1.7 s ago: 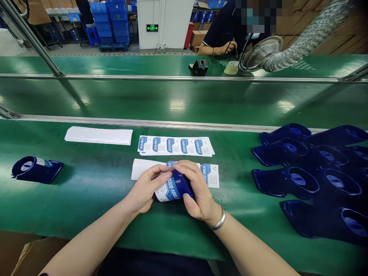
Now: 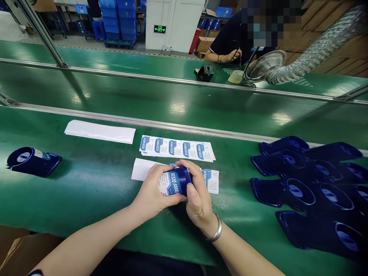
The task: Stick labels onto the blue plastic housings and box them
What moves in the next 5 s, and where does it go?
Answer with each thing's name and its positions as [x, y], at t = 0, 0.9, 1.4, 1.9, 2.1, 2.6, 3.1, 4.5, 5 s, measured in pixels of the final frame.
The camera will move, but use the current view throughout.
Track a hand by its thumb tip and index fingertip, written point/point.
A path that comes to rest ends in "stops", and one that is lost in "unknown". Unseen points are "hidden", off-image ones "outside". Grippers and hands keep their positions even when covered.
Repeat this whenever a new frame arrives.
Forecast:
blue plastic housing: [175, 182] [178, 178] [128, 178] [59, 174] [52, 175] [41, 170] [53, 165] stops
left hand: [184, 196]/[173, 169] [181, 198]/[174, 161] [134, 181]/[122, 163] [66, 173]/[48, 162] [59, 170]/[36, 162] [49, 165]/[22, 158] [161, 194]/[162, 162] unknown
right hand: [189, 184]/[180, 163] [196, 169]/[184, 156] unknown

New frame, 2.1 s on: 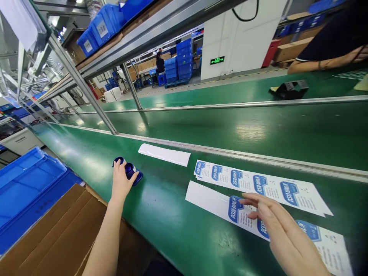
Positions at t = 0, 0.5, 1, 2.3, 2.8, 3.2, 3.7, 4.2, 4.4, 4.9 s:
blue plastic housing: [133, 174] [128, 169] [137, 166] stops
blue plastic housing: outside outside outside hidden hidden hidden [240, 192] [245, 195] stops
blue and white sticker label: [241, 212] [241, 212] [241, 212] hidden hidden hidden [286, 210] [287, 212] [285, 210] [284, 208]
left hand: [137, 171]/[127, 163] [133, 167]/[122, 159] [222, 225]/[224, 186] unknown
right hand: [260, 208]/[245, 198] [265, 202]/[252, 193] [246, 201]/[245, 200] unknown

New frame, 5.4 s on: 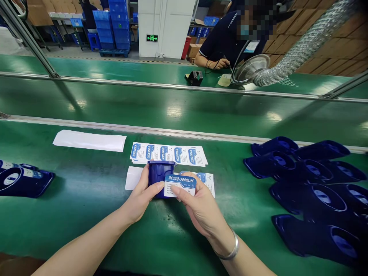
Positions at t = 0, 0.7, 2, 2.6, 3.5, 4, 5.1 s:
left hand: [163, 179]/[156, 161] [163, 179]/[157, 162] [169, 187]/[156, 157] [160, 176]/[151, 157] [172, 188]/[164, 166] [172, 191]/[162, 164] [159, 173]/[159, 162]
right hand: [172, 187]/[178, 182] [172, 187]/[178, 183] [173, 185]/[176, 178] [169, 188]/[170, 181] [179, 185]/[179, 187] [179, 183]/[181, 189] [175, 202]/[166, 184]

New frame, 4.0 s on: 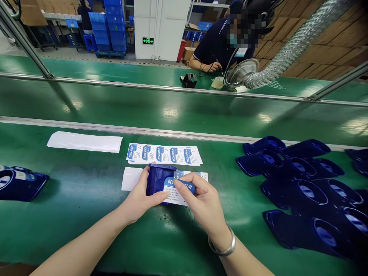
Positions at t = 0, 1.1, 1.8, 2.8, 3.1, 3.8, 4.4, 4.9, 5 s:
blue plastic housing: [161, 182] [158, 181] [154, 180] [158, 189] [157, 185] [166, 182] [169, 187] [168, 184] [167, 184]
blue and white sticker label: [178, 191] [171, 187] [169, 181] [164, 195] [159, 192] [162, 184] stops
left hand: [167, 190]/[158, 164] [155, 172]/[155, 162] [159, 181]/[154, 163] [158, 195]/[157, 168] [154, 184]/[160, 165] [157, 172]/[171, 179] [166, 185]/[172, 176] [175, 202]/[170, 177] [175, 207]/[169, 175]
right hand: [174, 182]/[176, 188] [171, 200]/[162, 184] [185, 175]/[179, 179] [177, 180]/[179, 196] [182, 170]/[175, 175] [182, 173]/[170, 160] [182, 173]/[174, 159] [180, 173]/[169, 161] [181, 172]/[170, 161]

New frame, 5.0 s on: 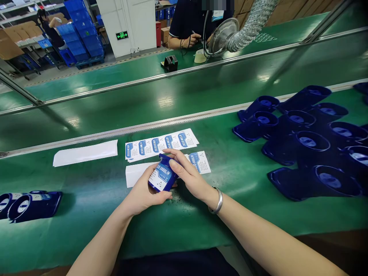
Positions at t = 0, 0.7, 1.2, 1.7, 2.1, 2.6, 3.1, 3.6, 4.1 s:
blue plastic housing: [163, 174] [160, 183] [161, 178] [158, 186] [158, 187] [160, 183] [161, 182] [163, 184] [162, 191]
blue and white sticker label: [160, 176] [157, 188] [159, 180] [153, 192] [155, 193] [156, 185] [160, 185] [161, 189] [161, 196]
left hand: [173, 193]/[165, 165] [153, 168]/[160, 165] [172, 188]/[163, 162] [154, 170]/[159, 170] [154, 171]/[158, 170] [164, 180]/[160, 170] [165, 179]/[161, 169] [158, 173]/[161, 170] [164, 181]/[170, 180]
right hand: [170, 160]/[163, 152] [172, 184]/[161, 161] [172, 173]/[165, 156] [165, 193]/[156, 169] [166, 188]/[155, 169] [167, 181]/[158, 165] [168, 174]/[160, 161] [171, 170]/[159, 161] [169, 175]/[154, 167]

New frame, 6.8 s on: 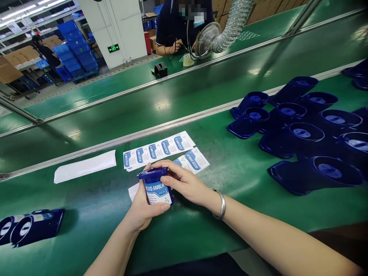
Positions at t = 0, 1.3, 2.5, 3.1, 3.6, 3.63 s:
blue plastic housing: [156, 187] [165, 190] [165, 194] stops
blue and white sticker label: [158, 193] [164, 195] [164, 198] stops
left hand: [169, 202]/[149, 166] [171, 206]/[160, 168] [179, 202]/[163, 171] [166, 185]/[165, 170] [179, 198]/[167, 177] [178, 197]/[167, 176]
right hand: [161, 178]/[150, 167] [170, 165]/[155, 166] [162, 174]/[154, 169] stops

